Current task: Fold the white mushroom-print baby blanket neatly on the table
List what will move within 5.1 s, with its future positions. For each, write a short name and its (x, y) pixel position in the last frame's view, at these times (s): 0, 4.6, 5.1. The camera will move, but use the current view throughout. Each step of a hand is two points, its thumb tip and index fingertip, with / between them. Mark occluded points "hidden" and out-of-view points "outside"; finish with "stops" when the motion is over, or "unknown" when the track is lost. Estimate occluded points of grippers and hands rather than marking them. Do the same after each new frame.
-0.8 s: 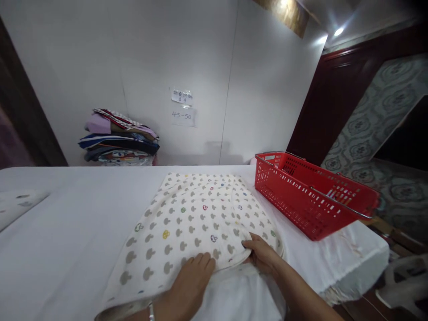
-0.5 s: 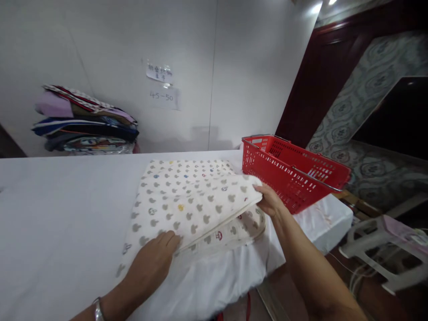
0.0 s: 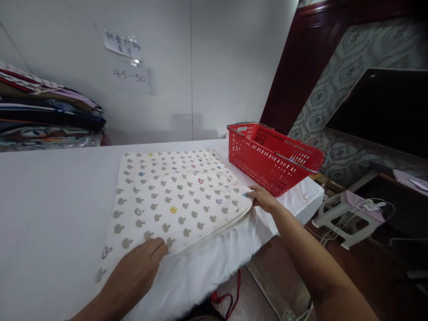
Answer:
right hand: (244, 197)/(243, 193) (215, 161)/(217, 164) unknown

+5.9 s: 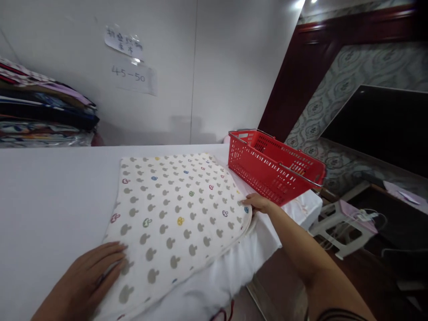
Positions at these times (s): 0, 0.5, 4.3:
white mushroom-print baby blanket: (176, 203) (175, 200) (4, 256)
left hand: (120, 272)/(122, 257) (137, 309)/(147, 283) outside
right hand: (239, 202)/(243, 203) (247, 213)/(252, 212) outside

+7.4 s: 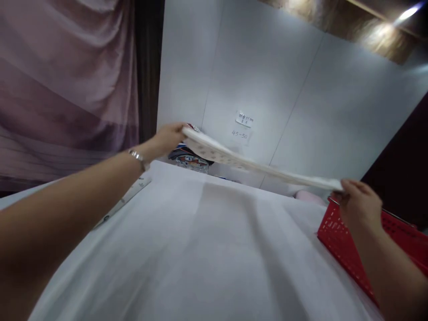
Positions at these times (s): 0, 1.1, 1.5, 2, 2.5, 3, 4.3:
white mushroom-print baby blanket: (254, 166) (229, 242) (229, 244) (224, 242) (229, 247) (229, 242) (228, 240)
left hand: (188, 134)/(190, 134) (137, 271)/(148, 266) (168, 290)/(182, 286) (200, 300)/(203, 296) (202, 301)/(204, 298) (207, 297)/(209, 298) (206, 298)/(208, 298)
right hand: (342, 181)/(345, 183) outside outside outside (221, 305)/(217, 300) (224, 305)/(218, 301) (225, 297)/(220, 297)

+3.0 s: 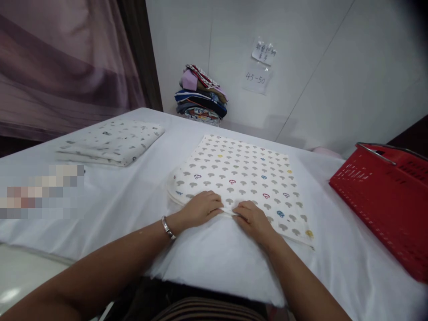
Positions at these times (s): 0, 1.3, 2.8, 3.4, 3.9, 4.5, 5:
white mushroom-print baby blanket: (241, 177) (240, 175) (241, 176) (241, 174) (234, 171) (236, 170) (238, 172)
right hand: (236, 216)/(232, 214) (237, 212)/(233, 211) (240, 212)/(232, 209) (238, 212)/(231, 211) (277, 221)/(272, 213) (308, 238)/(300, 231) (314, 228)/(306, 225)

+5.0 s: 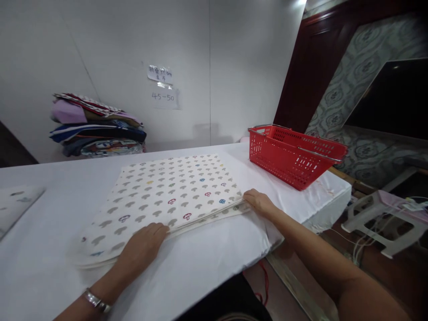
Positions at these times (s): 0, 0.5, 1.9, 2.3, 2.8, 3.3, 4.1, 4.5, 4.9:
left hand: (164, 233)/(168, 233) (165, 239)/(172, 237) (203, 218)/(208, 221) (212, 214)/(215, 216) (215, 215)/(215, 219) stops
right hand: (247, 200)/(242, 201) (248, 208)/(247, 210) (236, 207)/(235, 210) (235, 206)/(232, 206) (236, 210)/(232, 211) (239, 211)/(235, 211) (255, 207)/(250, 204) (251, 210)/(252, 214) (250, 209)/(252, 210)

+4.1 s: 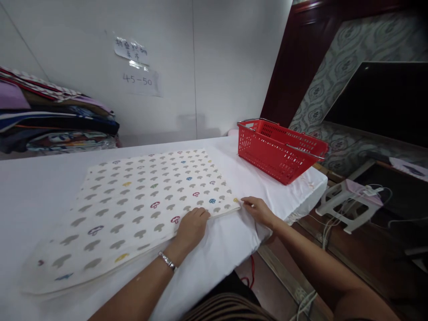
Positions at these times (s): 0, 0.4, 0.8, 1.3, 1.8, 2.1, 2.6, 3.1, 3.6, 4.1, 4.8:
right hand: (244, 205)/(240, 203) (241, 209)/(242, 213) (240, 208)/(242, 209) (239, 198)/(241, 203) (241, 205)/(242, 201) (240, 204)/(243, 202) (240, 201)/(243, 200) (240, 199)/(239, 197) (239, 199)/(238, 201) (239, 198)/(241, 202) (237, 201)/(242, 206)

